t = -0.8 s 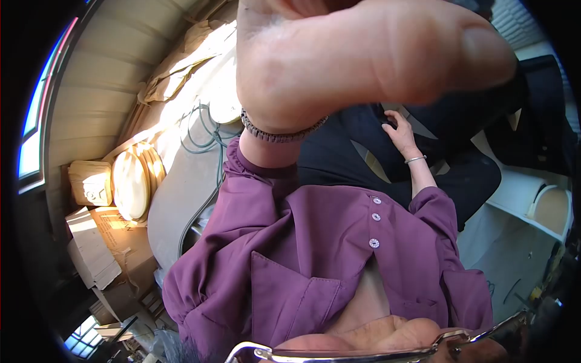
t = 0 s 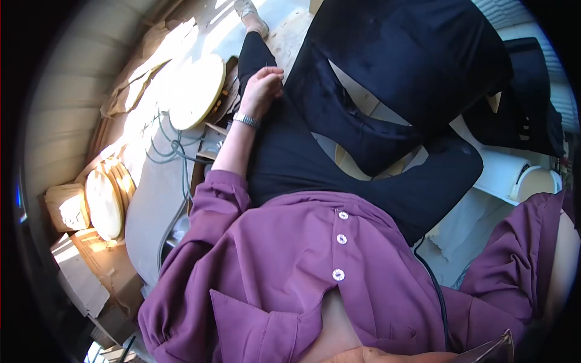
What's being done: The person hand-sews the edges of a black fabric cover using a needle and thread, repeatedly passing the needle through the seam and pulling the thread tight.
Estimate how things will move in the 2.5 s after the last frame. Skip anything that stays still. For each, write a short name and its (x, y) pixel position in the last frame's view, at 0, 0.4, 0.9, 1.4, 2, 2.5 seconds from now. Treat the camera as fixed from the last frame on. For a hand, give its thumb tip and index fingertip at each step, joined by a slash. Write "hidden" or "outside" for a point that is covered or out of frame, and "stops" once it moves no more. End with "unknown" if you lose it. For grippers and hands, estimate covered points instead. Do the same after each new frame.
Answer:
sewing needle with black thread: (282, 74) (292, 77) (309, 75) (335, 79) (332, 72) hidden
left hand: (281, 74)/(282, 71) (292, 77)/(292, 75) (312, 82)/(311, 83) (336, 89)/(331, 85) (328, 77)/(330, 72) (338, 80)/(338, 79)
right hand: (358, 106)/(348, 95) (374, 86)/(369, 81) (470, 107)/(458, 96) (365, 107)/(366, 101) (339, 97)/(347, 88) (341, 99)/(347, 95)

